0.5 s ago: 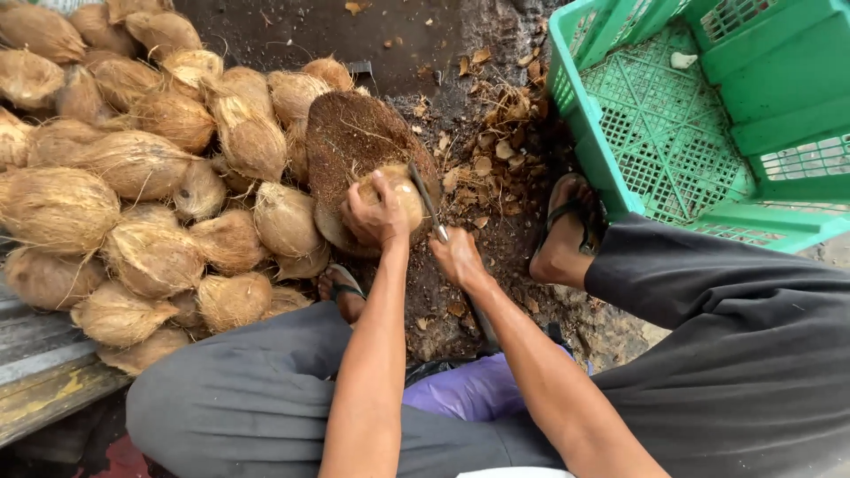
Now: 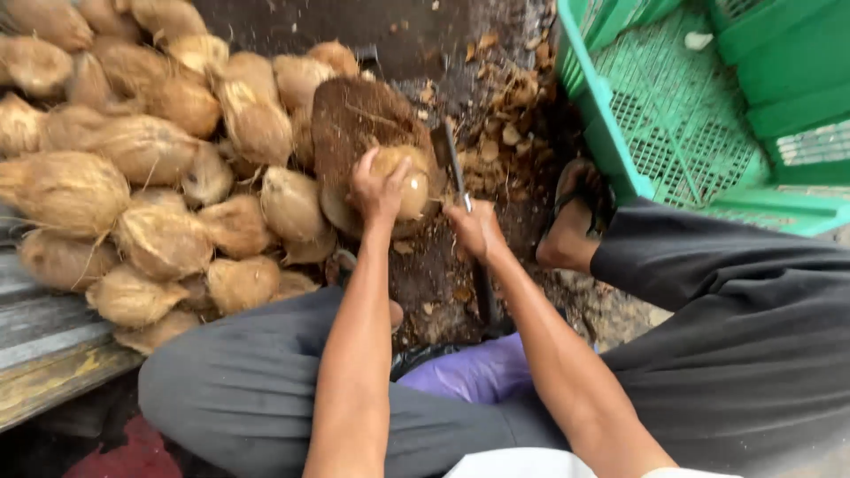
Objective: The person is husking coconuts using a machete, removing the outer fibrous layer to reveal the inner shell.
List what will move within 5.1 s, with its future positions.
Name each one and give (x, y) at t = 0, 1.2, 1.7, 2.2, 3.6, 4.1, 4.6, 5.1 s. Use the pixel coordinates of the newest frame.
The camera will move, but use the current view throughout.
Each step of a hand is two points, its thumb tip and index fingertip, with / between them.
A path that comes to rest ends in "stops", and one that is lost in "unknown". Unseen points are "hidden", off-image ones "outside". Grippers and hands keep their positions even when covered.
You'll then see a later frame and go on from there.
dark-bladed machete: (464, 197) (451, 193) (442, 206) (448, 208) (463, 195) (448, 218) (450, 217) (439, 230)
left hand: (409, 169)/(378, 160) (382, 158)/(384, 170) (380, 160)/(381, 171) (383, 172)/(379, 174) (380, 164)/(376, 173) stops
right hand: (441, 218)/(452, 239) (433, 206)/(445, 232) (437, 222)/(449, 241) (438, 219)/(441, 235) (440, 212)/(441, 231) (429, 225)/(437, 247) (432, 237)/(438, 253) (425, 243)/(434, 258)

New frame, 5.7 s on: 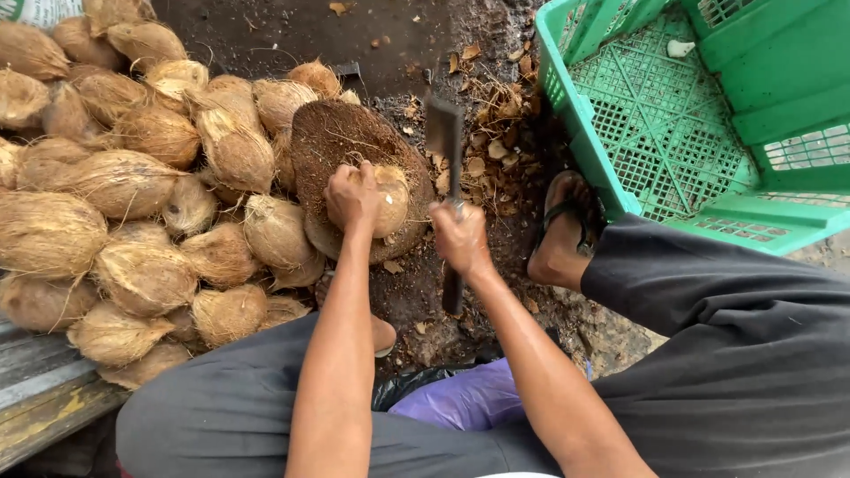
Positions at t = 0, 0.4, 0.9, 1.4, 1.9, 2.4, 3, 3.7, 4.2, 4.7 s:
dark-bladed machete: (454, 193) (451, 190) (439, 223) (431, 235) (445, 202) (436, 204) (435, 216) (446, 208) (432, 217) (436, 223)
right hand: (431, 207)/(437, 232) (425, 211)/(431, 240) (420, 244)/(431, 256) (416, 245)/(426, 267) (426, 214)/(433, 228) (420, 218)/(427, 235) (420, 234)/(428, 251) (419, 221)/(427, 242) (417, 242)/(427, 256) (421, 234)/(437, 248)

